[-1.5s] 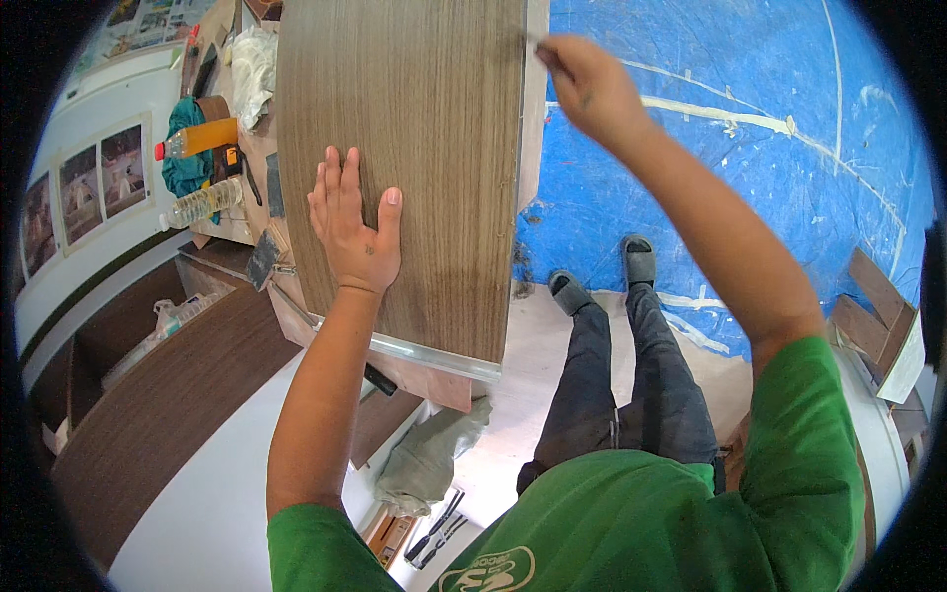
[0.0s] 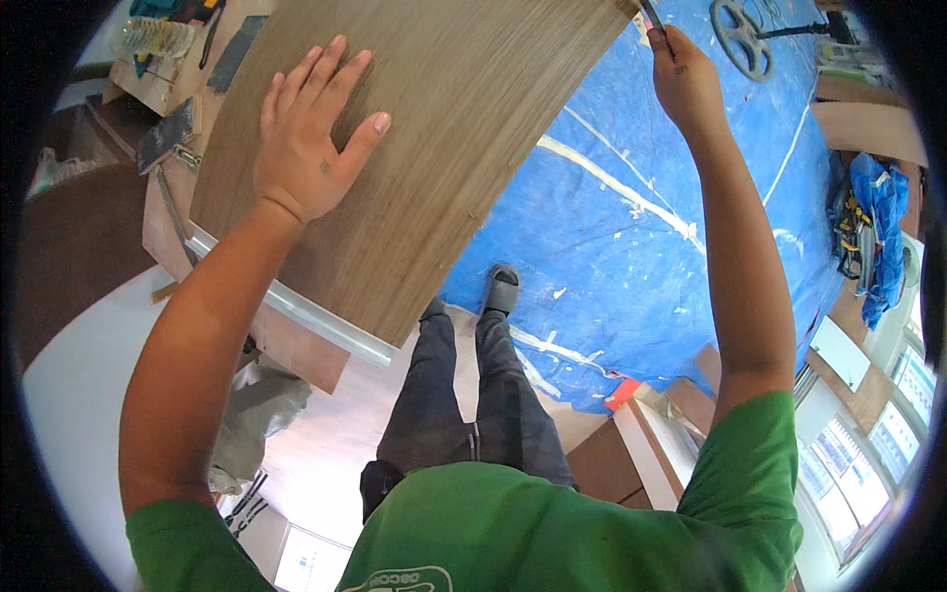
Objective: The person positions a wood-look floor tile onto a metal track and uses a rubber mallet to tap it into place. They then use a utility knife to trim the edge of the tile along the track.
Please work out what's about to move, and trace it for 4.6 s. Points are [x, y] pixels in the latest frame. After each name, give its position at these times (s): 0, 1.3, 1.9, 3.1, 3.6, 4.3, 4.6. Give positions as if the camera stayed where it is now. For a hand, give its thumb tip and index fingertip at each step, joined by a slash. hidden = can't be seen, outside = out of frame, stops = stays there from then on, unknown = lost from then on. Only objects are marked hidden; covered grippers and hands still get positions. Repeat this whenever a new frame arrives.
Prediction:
flat steel scraper blade: [663, 36] [644, 56] [617, 97] [522, 348] [560, 228] [479, 261] [466, 328]
left hand: [378, 118]/[365, 55] [370, 125]/[361, 58] [372, 123]/[360, 57] [384, 115]/[369, 49] [455, 404]/[504, 360] [387, 118]/[380, 49] [387, 118]/[378, 50]
right hand: [648, 35]/[651, 43] [635, 75]/[632, 69] [612, 108]/[601, 94] [469, 354]/[452, 335] [552, 198]/[540, 198] [449, 251]/[466, 248] [438, 329]/[446, 327]

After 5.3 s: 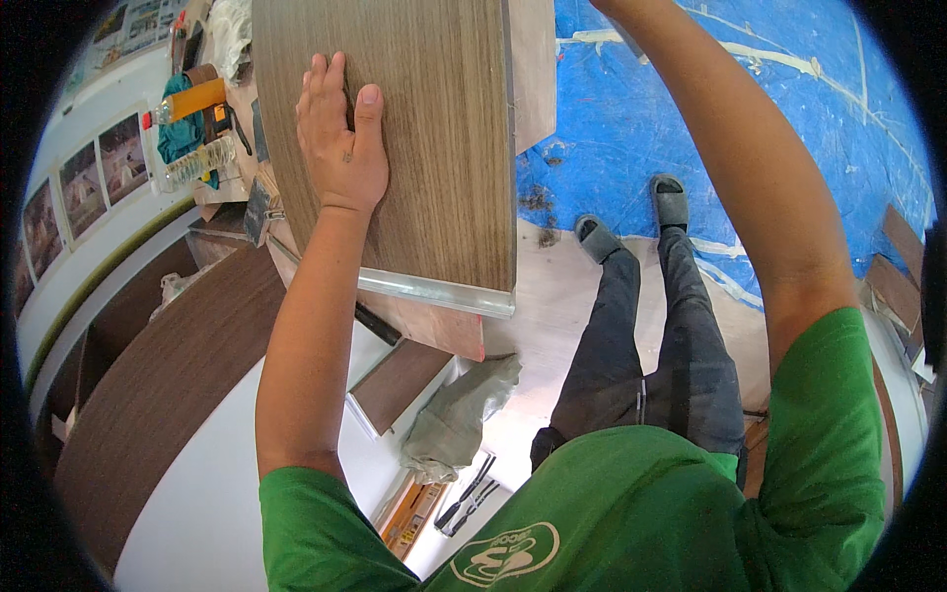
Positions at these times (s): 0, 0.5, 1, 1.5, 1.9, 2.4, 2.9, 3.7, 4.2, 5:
flat steel scraper blade: [617, 22] [558, 69] [575, 246] [584, 28] [584, 74] [581, 130] [577, 181] [550, 71] [576, 180] [551, 280]
right hand: outside [504, 76]/[540, 83] [521, 289]/[555, 269] outside outside outside [558, 199]/[537, 183] [544, 83]/[528, 68] [563, 202]/[545, 183] [522, 285]/[530, 277]

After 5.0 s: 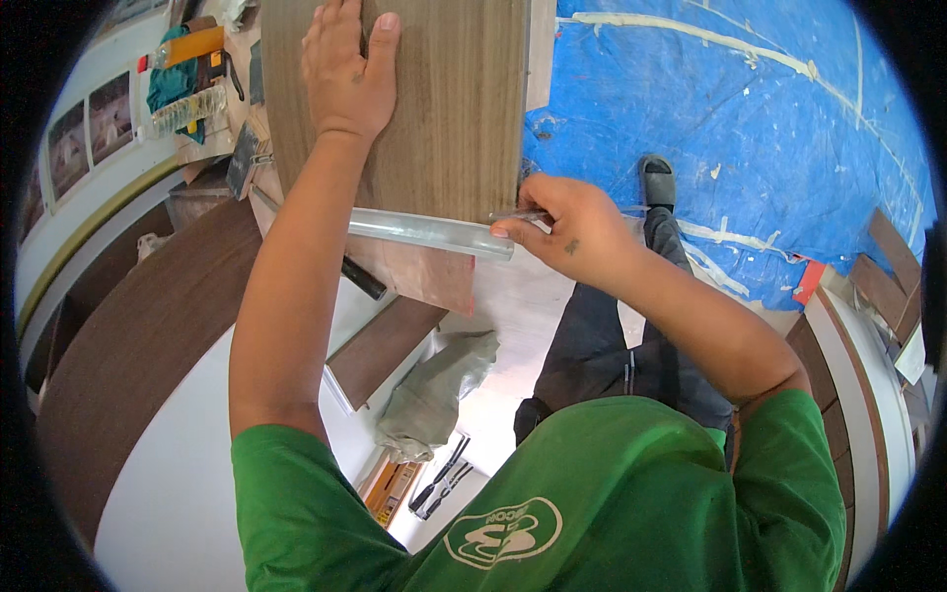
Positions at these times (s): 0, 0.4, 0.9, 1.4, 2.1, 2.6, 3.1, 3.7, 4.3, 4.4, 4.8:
flat steel scraper blade: [550, 219] [588, 236] [720, 252] [719, 251] [603, 218] [598, 223] stops
left hand: [397, 21]/outside [390, 15]/outside [435, 35]/outside [525, 209]/[490, 112] [510, 240]/[508, 163] [513, 248]/[521, 171] [513, 247]/[516, 172] [512, 250]/[517, 176] stops
right hand: [520, 223]/[529, 216] [558, 238]/[562, 236] [688, 230]/[686, 208] [681, 225]/[691, 230] [542, 192]/[576, 208] [544, 199]/[575, 212] stops

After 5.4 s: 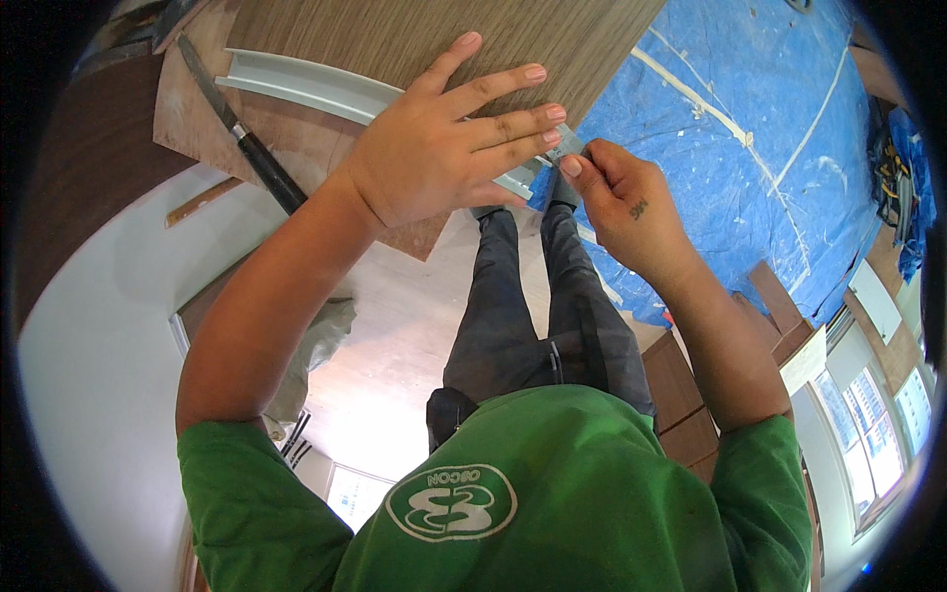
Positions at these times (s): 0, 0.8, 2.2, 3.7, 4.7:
flat steel scraper blade: [608, 207] [603, 199] [692, 278] [561, 173] [711, 45]
left hand: [503, 203]/[552, 138] [503, 202]/[544, 138] outside unknown
right hand: [565, 162]/[582, 184] [559, 156]/[577, 175] [703, 211]/[688, 229] [529, 183]/[552, 182] outside

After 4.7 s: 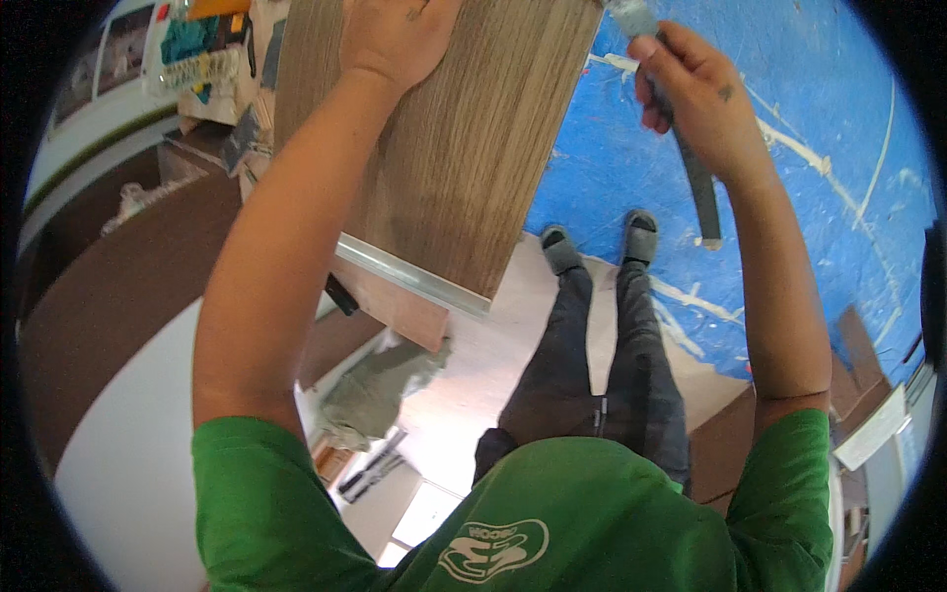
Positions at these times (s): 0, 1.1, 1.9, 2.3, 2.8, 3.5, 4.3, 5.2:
flat steel scraper blade: [678, 115] outside [689, 138] [761, 14] outside [721, 102] hidden outside
right hand: [639, 40]/[631, 55] outside [667, 90]/[658, 98] outside outside [696, 15]/[685, 39] outside outside

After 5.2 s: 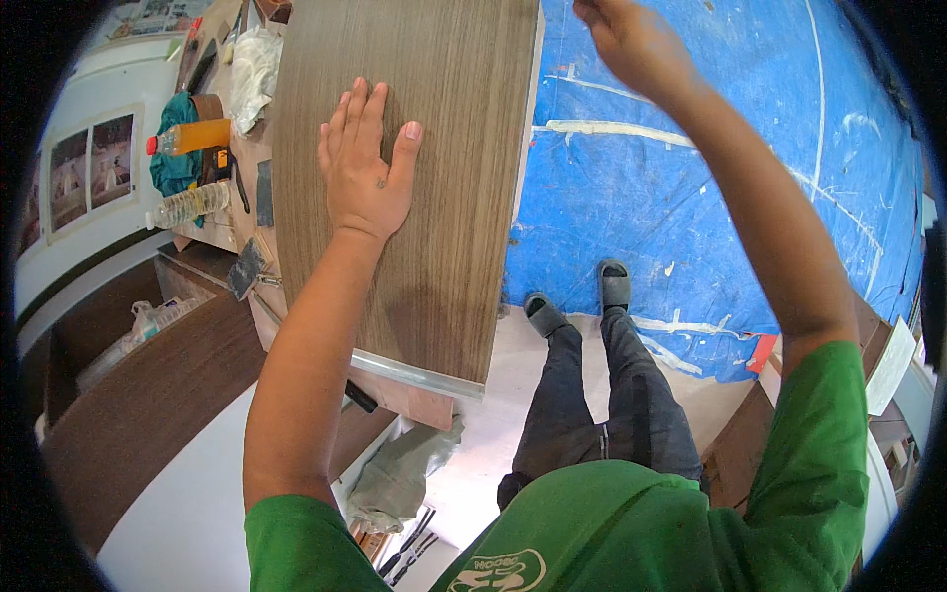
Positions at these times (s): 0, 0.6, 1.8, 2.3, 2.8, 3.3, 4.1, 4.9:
flat steel scraper blade: [599, 15] [636, 89] [610, 218] [596, 118] [599, 305] [613, 263] [584, 196] [590, 367]
right hand: [574, 19]/[573, 16] [566, 79]/[555, 70] [563, 225]/[548, 212] [574, 125]/[565, 112] [555, 299]/[534, 284] [563, 272]/[550, 261] [568, 223]/[557, 212] [555, 366]/[551, 357]

